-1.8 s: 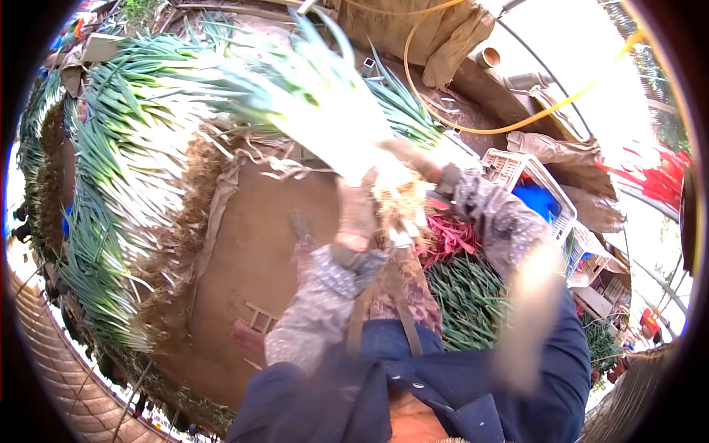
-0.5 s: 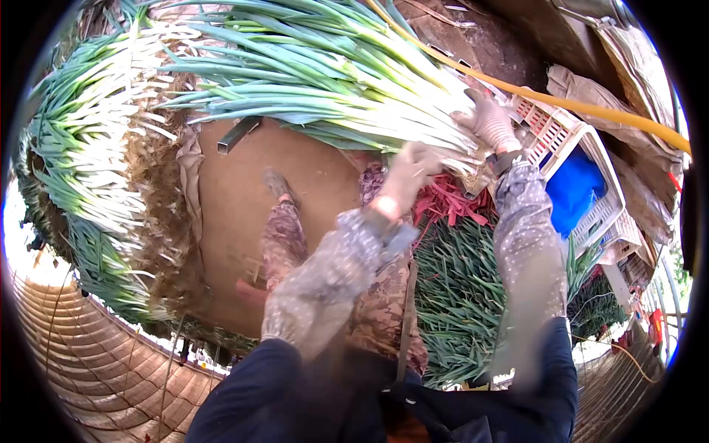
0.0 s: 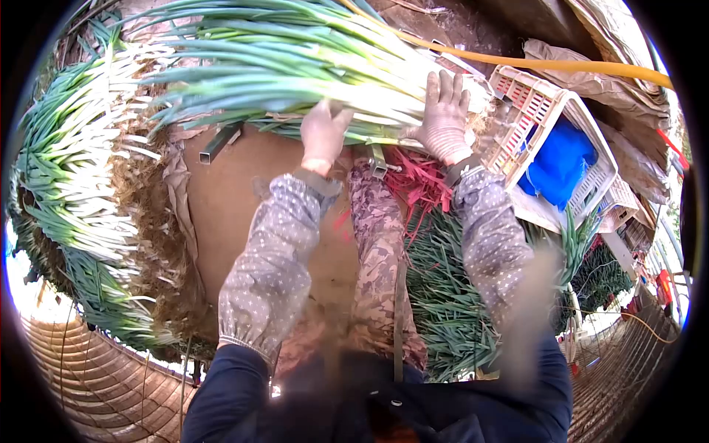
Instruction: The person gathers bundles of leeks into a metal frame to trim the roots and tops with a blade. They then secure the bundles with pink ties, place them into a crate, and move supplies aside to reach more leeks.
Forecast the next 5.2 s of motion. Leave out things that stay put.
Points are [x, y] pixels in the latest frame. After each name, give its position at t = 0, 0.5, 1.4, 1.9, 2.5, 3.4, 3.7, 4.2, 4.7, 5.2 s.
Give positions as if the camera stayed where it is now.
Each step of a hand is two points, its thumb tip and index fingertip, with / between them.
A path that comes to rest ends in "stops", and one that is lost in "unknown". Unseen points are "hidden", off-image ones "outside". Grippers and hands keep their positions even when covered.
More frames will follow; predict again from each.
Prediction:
pale leek peel: hidden hidden hidden hidden hidden [340, 111] [332, 126] hidden hidden hidden
left hand: [351, 112]/[342, 110] [352, 125]/[353, 115] [360, 122]/[358, 116] [373, 125]/[362, 119] [294, 174]/[287, 175] [350, 110]/[338, 115] [331, 135]/[325, 140] [220, 341]/[219, 325] [379, 132]/[392, 122] [421, 150]/[423, 147]
right hand: [404, 127]/[434, 74] [425, 100]/[438, 49] stops

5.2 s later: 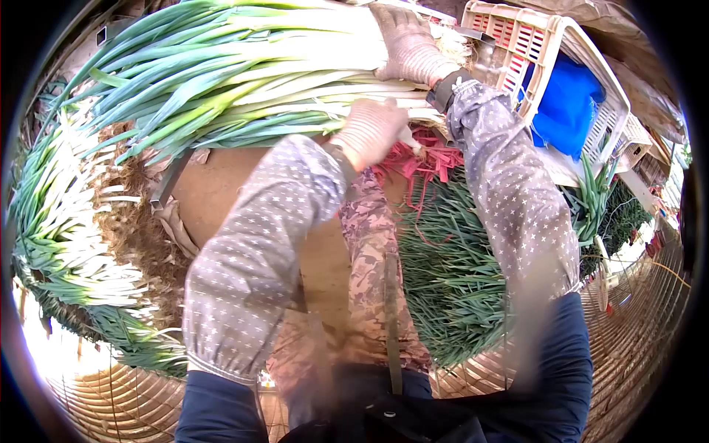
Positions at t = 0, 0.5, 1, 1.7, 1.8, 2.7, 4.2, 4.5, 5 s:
bundle of leeks: [266, 66] [266, 66] [266, 66] [266, 65] [269, 57] [258, 58] [302, 56] [297, 64] [304, 63]
thin single leek: [397, 128] [373, 178] hidden hidden hidden hidden hidden hidden hidden
left hand: [390, 127]/[392, 121] [388, 261]/[393, 257] [510, 193]/[516, 165] [350, 97]/[360, 82] [348, 95]/[357, 85] [324, 91]/[346, 31] [367, 69]/[388, 12] [370, 86]/[394, 27] [391, 60]/[381, 46]
right hand: [379, 69]/[377, 2] [378, 65]/[370, 1] [378, 71]/[377, 5] [359, 62]/[377, 3] [370, 61]/[383, 5] [376, 73]/[388, 7] [444, 60]/[451, 16] [419, 86]/[450, 41] [434, 101]/[458, 74]

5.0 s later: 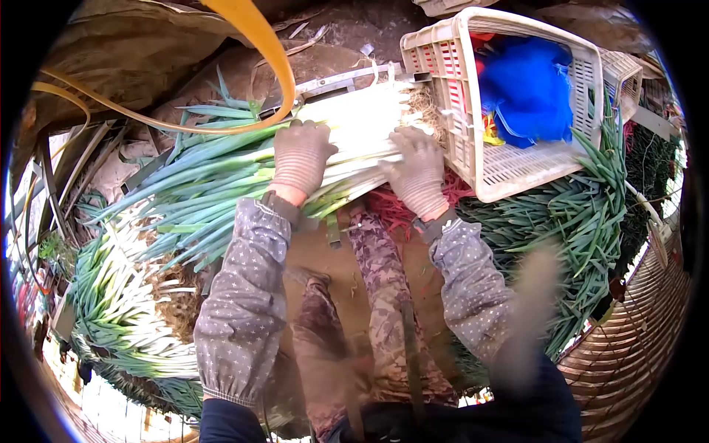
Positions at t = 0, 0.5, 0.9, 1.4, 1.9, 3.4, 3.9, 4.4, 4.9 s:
bundle of leeks: [288, 161] [282, 164] [278, 169] [274, 168] [271, 173] [303, 154] [294, 152] [285, 154] [284, 158]
small white leek scrap: [377, 71] [377, 71] [377, 71] [375, 77] [444, 26] hidden hidden hidden hidden
left hand: [333, 149]/[320, 142] [332, 146]/[319, 141] [330, 144]/[317, 140] [330, 143]/[315, 122] [326, 140]/[315, 123] [359, 128]/[344, 105] [367, 126]/[349, 120] [363, 107]/[350, 95] [382, 103]/[370, 99]
right hand: [385, 166]/[393, 133] [389, 94]/[392, 91] [431, 80]/[429, 80] [363, 79]/[377, 73] [438, 58]/[426, 63] [385, 132]/[412, 105] [387, 138]/[412, 118] [391, 135]/[411, 115] [371, 118]/[399, 89]

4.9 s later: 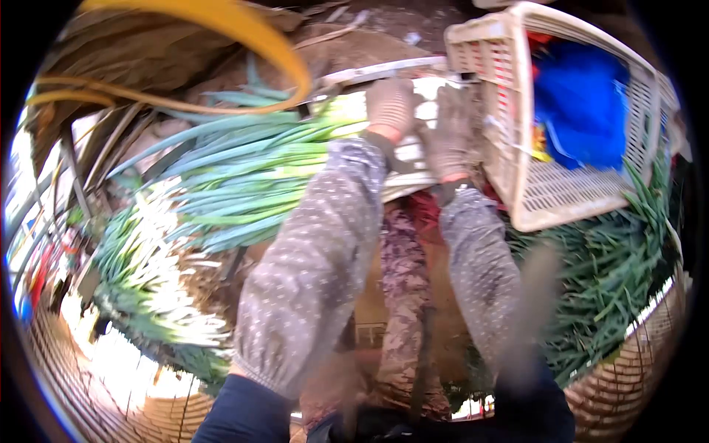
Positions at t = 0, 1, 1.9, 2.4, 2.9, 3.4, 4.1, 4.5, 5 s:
bundle of leeks: [310, 155] [300, 167] [292, 163] [304, 151] [286, 177] [306, 169] [311, 149] [334, 152] [345, 152]
left hand: [422, 103]/[410, 97] [285, 122]/[265, 103] [260, 99]/[256, 94] [272, 98]/[271, 92] [251, 150]/[232, 152] [183, 162]/[188, 168] [383, 163]/[377, 103] [379, 158]/[376, 102] [384, 162]/[383, 108]
right hand: [408, 120]/[442, 89] [389, 126]/[404, 98] [395, 119]/[399, 94] [401, 115]/[402, 93] [392, 130]/[402, 99] [395, 121]/[399, 96] [402, 115]/[415, 92] [427, 190]/[440, 185] [424, 173]/[420, 179]

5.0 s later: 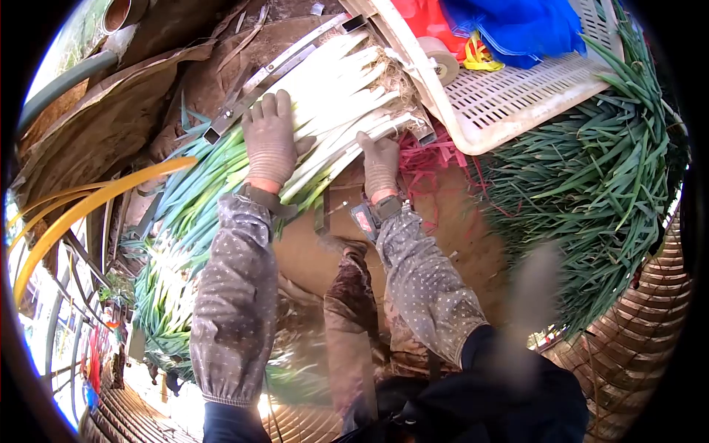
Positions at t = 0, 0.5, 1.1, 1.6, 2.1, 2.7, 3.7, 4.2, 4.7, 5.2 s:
bundle of leeks: [266, 150] [259, 143] [266, 140] [271, 136] [272, 132] [277, 132] [264, 134] [264, 155] [264, 155] [275, 162]
white strip of leek skin: hidden [364, 152] [372, 153] [407, 130] [452, 174] hidden hidden hidden hidden hidden
left hand: [308, 141]/[282, 95] [308, 136]/[281, 91] [324, 174]/[324, 147] [348, 149]/[348, 139] [364, 141]/[357, 135] [342, 143]/[349, 121] [348, 127]/[339, 125] [361, 164]/[347, 139] [314, 215]/[328, 216] [330, 209]/[334, 208]
right hand: [358, 134]/[360, 140] [359, 136]/[362, 134] [366, 139]/[367, 138] [401, 140]/[389, 141] [445, 172]/[430, 166] [376, 168]/[370, 166] [356, 114]/[354, 129] [380, 147]/[384, 142] [408, 120]/[422, 109] [418, 128]/[424, 125]

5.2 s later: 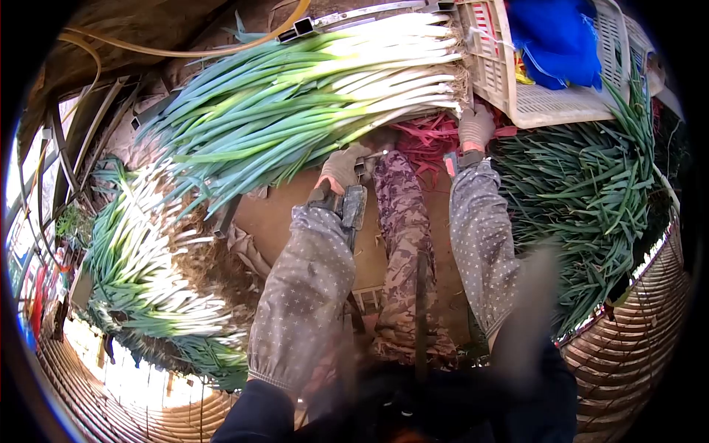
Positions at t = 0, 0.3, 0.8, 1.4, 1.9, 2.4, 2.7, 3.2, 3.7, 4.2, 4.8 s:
bundle of leeks: [316, 97] [318, 97] [305, 136] [299, 137] [291, 137] [281, 151] [287, 191] [283, 226] [267, 230] [307, 211] [309, 203]
metal bundling frame: [321, 105] [326, 107] [305, 141] [305, 144] [305, 147] [303, 167] [306, 200] [299, 221] [286, 228] [330, 209] [331, 203]
left hand: [364, 155]/[367, 156] [362, 161]/[364, 168] [322, 222]/[331, 209] [319, 198]/[320, 192] [320, 198]/[325, 194] [335, 211]/[333, 206] [335, 229]/[334, 231] [350, 242]/[349, 237] [345, 249]/[342, 245] [370, 232]/[373, 234] [369, 237]/[371, 238]
right hand: [463, 105]/[466, 107] [468, 123]/[469, 120] [427, 186]/[429, 187] [359, 129]/[372, 97] [294, 113]/[286, 96] [282, 122]/[303, 117] [296, 178]/[307, 176] [277, 231]/[286, 227] [267, 224]/[276, 222] [296, 128]/[305, 116] [271, 155]/[284, 138]

